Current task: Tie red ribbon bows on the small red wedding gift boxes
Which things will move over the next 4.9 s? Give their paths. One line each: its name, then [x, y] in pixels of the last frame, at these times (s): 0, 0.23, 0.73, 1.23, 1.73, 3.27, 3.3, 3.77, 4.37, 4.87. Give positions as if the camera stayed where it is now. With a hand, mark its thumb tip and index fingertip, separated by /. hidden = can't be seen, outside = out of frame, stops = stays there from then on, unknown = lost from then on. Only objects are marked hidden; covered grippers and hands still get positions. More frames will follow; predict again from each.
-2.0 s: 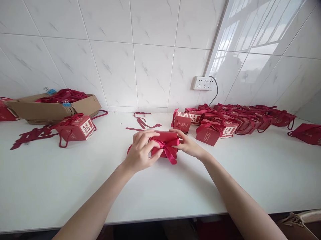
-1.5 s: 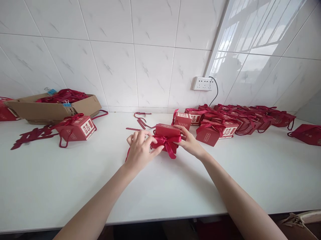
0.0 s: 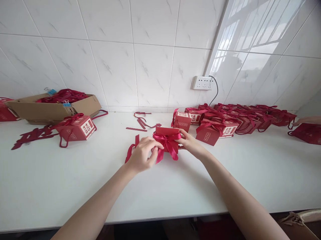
left hand: [156, 148]/[163, 149] [162, 147]/[158, 135] [165, 147]/[159, 132] [162, 143]/[156, 129] [159, 140]/[155, 145] [160, 143]/[152, 144] [159, 144]/[152, 143] [161, 148]/[151, 130] [149, 139]/[151, 131] [154, 141]/[151, 143]
right hand: [172, 137]/[171, 131] [171, 138]/[168, 133] [176, 160]/[171, 127] [165, 142]/[170, 128] [165, 142]/[169, 130] [170, 139]/[177, 142] [169, 140]/[177, 142] [172, 136]/[179, 142] stops

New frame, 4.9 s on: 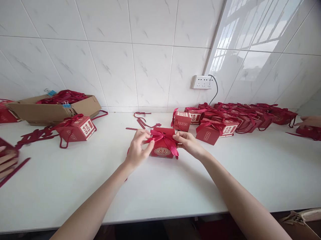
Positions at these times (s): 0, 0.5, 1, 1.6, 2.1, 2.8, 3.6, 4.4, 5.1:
small red gift box with gold emblem: [163, 143] [165, 143] [166, 147] [166, 148] [166, 149] [165, 149] [162, 149] [165, 149] [160, 143]
red satin bow ribbon: [164, 136] [166, 136] [162, 142] [163, 144] [165, 142] [167, 141] [163, 144] [166, 144] [160, 134]
left hand: [153, 141]/[151, 143] [156, 149]/[153, 155] [158, 149]/[156, 155] [162, 152]/[160, 157] [162, 149]/[162, 148] [161, 148]/[164, 147] [159, 145]/[163, 140] [165, 151]/[164, 143] [163, 150]/[148, 129]
right hand: [172, 135]/[179, 141] [175, 133]/[179, 140] [171, 140]/[164, 139] [170, 142]/[166, 145] [170, 142]/[171, 146] [175, 139]/[172, 142] [167, 155]/[165, 161] [183, 127]/[179, 131] [172, 132]/[169, 136]

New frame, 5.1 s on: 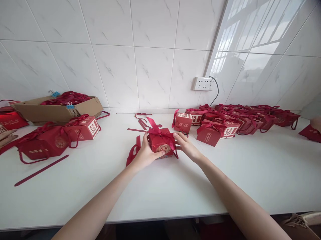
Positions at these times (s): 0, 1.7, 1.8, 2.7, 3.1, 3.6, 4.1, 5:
red satin bow ribbon: [161, 135] [162, 139] [162, 139] [162, 143] [161, 140] [163, 139] [163, 140] [159, 137]
left hand: [164, 150]/[150, 130] [156, 146]/[151, 130] unknown
right hand: [173, 133]/[171, 137] [162, 156]/[163, 161] [161, 160]/[163, 164] [169, 140]/[173, 143] [172, 138]/[174, 138] [175, 134]/[178, 135] [166, 151]/[171, 148] [177, 145]/[181, 155]

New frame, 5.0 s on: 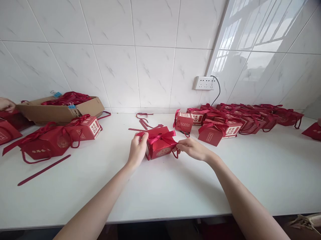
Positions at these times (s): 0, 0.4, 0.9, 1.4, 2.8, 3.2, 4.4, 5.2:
small red gift box with gold emblem: [160, 143] [156, 149] [157, 149] [162, 153] [171, 158] [171, 158] [170, 161] [172, 163]
red satin bow ribbon: [160, 137] [158, 134] [158, 135] [163, 139] [170, 143] [165, 145] [165, 141] [169, 145]
left hand: [148, 133]/[146, 142] [130, 130]/[129, 134] [139, 129]/[140, 126] [157, 141]/[147, 147] [160, 147]/[152, 152] [159, 151]/[158, 147] [164, 141]/[165, 144] [168, 140]/[172, 143]
right hand: [178, 145]/[183, 155] [206, 126]/[214, 135] [183, 126]/[180, 125] [169, 135]/[175, 141] [183, 139]/[182, 146] [168, 140]/[163, 144] [168, 141]/[166, 143] [173, 140]/[171, 142]

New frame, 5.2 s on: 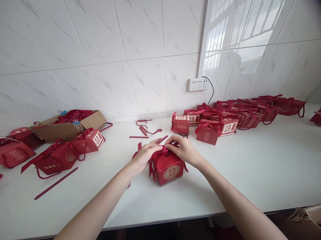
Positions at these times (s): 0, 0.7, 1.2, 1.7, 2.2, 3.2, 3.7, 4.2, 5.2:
small red gift box with gold emblem: [168, 166] [168, 165] [167, 165] [168, 165] [169, 165] [169, 159] stops
left hand: [163, 145]/[167, 147] [162, 146]/[167, 148] [160, 146]/[162, 140] [160, 147]/[164, 144] [162, 148]/[165, 152] [164, 144]/[167, 152] [161, 145]/[165, 150] [159, 144]/[163, 149] [158, 145]/[158, 149]
right hand: [168, 145]/[166, 147] [169, 147]/[167, 151] [167, 149]/[168, 149] [168, 149]/[168, 152] [171, 150]/[169, 151] [169, 146]/[169, 148] [171, 145]/[171, 147] [174, 143]/[178, 149] [172, 140]/[174, 144]

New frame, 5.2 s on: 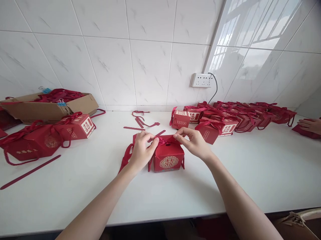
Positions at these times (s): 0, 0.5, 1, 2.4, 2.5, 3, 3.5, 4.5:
red satin bow ribbon: [166, 140] [167, 141] [166, 142] [168, 144] stops
left hand: [157, 139]/[156, 144] [157, 139]/[148, 147] [155, 139]/[146, 147] [161, 137]/[160, 138] [171, 145]/[170, 145] [173, 141]/[171, 145] [173, 141]/[170, 145] [175, 144]/[172, 145]
right hand: [174, 135]/[175, 140] [174, 134]/[183, 144] [175, 137]/[185, 147] [182, 151]/[187, 153] [181, 151]/[188, 155] [180, 149]/[192, 158] [174, 160]/[187, 174] [175, 132]/[178, 140]

